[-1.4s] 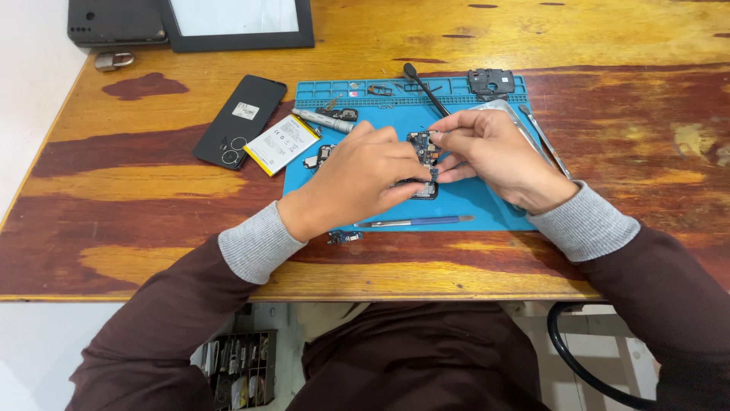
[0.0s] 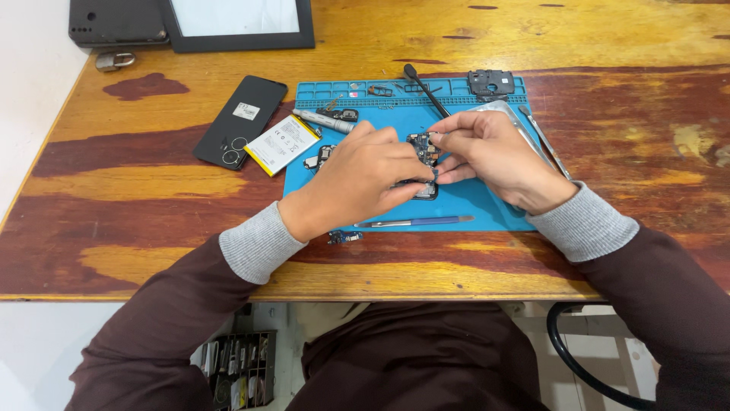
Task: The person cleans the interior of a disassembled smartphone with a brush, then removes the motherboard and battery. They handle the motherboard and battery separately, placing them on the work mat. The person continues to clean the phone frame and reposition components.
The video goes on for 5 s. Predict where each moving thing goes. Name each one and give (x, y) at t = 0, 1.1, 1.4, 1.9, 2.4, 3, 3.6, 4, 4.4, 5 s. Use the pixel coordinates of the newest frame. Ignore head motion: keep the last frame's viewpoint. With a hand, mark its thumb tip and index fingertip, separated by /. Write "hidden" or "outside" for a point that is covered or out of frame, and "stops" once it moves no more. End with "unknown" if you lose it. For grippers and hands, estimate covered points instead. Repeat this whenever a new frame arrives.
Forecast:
blue phone motherboard: (424, 151) (424, 150) (425, 148) (423, 143) (427, 150) (386, 132) (373, 112) (365, 115) stops
left hand: (419, 194)/(427, 179) (425, 196)/(423, 182) (425, 183)/(419, 181) (424, 180)/(418, 176) (432, 192)/(425, 179) (396, 136)/(391, 128) (378, 111)/(376, 107) (370, 113)/(365, 107) stops
right hand: (437, 138)/(429, 138) (441, 138)/(432, 137) (442, 137)/(434, 136) (442, 134)/(433, 133) (442, 137)/(433, 135) (424, 163)/(428, 160) (401, 183)/(403, 182) (384, 182)/(382, 179) (388, 176)/(377, 169) (394, 164)/(390, 167)

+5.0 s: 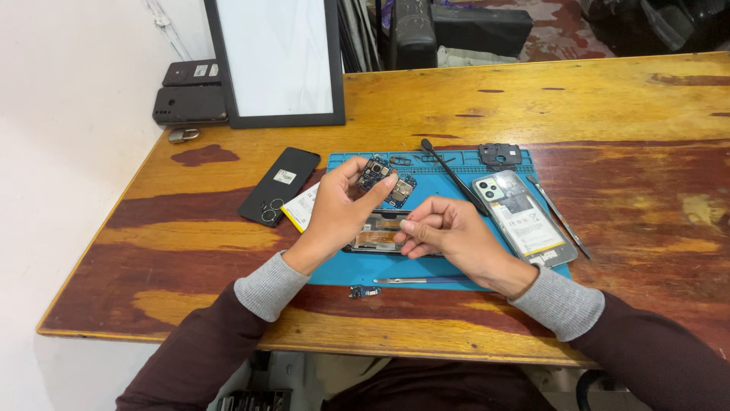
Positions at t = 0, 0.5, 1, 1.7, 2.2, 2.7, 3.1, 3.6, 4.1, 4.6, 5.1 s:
blue phone motherboard: (387, 183) (385, 185) (382, 207) (383, 212) stops
left hand: (392, 181)/(390, 178) (391, 183)/(384, 175) (396, 206)/(392, 194) (398, 210)/(397, 201) (399, 212)/(399, 202) stops

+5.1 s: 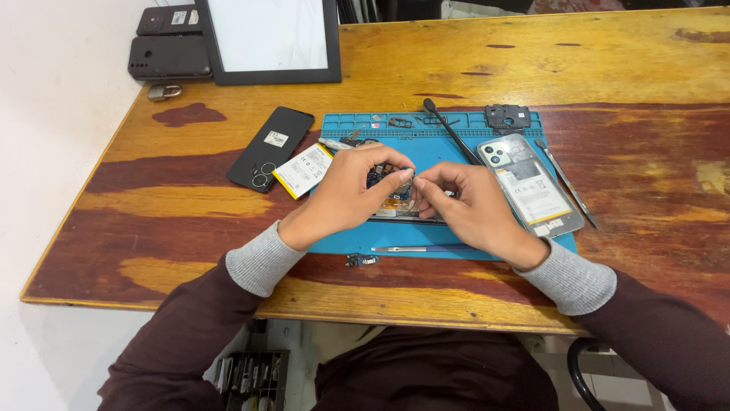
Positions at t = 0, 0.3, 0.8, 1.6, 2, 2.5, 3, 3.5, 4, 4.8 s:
left hand: (410, 177)/(409, 171) (409, 178)/(409, 171) (410, 177)/(410, 170) (411, 176)/(411, 171) (415, 174)/(413, 170) (405, 170)/(406, 151) stops

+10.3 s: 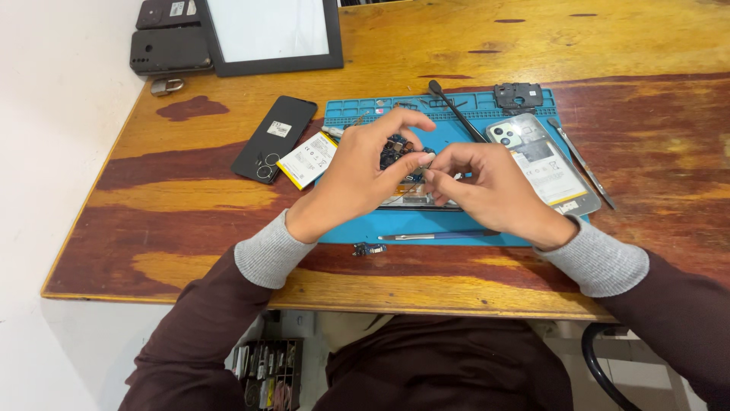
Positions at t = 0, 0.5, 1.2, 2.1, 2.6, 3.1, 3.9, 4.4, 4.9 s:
blue phone motherboard: (405, 158) (402, 156) (393, 150) (409, 160) (410, 160) (406, 165) (405, 205) stops
black cleaning brush: (457, 113) (457, 113) (461, 111) (482, 148) (489, 147) (506, 125) (522, 125) (493, 153) (494, 146)
left hand: (427, 159)/(427, 128) (426, 156)/(421, 124) (413, 158)/(400, 120) (413, 157)/(414, 132) (413, 158)/(415, 133) (410, 159)/(410, 135) (413, 203)/(441, 175) (412, 202)/(439, 176) (412, 204)/(429, 176)
right hand: (431, 175)/(426, 182) (429, 174)/(426, 181) (471, 137)/(483, 114) (493, 143)/(512, 145) (508, 144)/(530, 141) (527, 113)/(566, 128) (542, 125)/(573, 128) (521, 135)/(540, 139) (518, 135)/(544, 136)

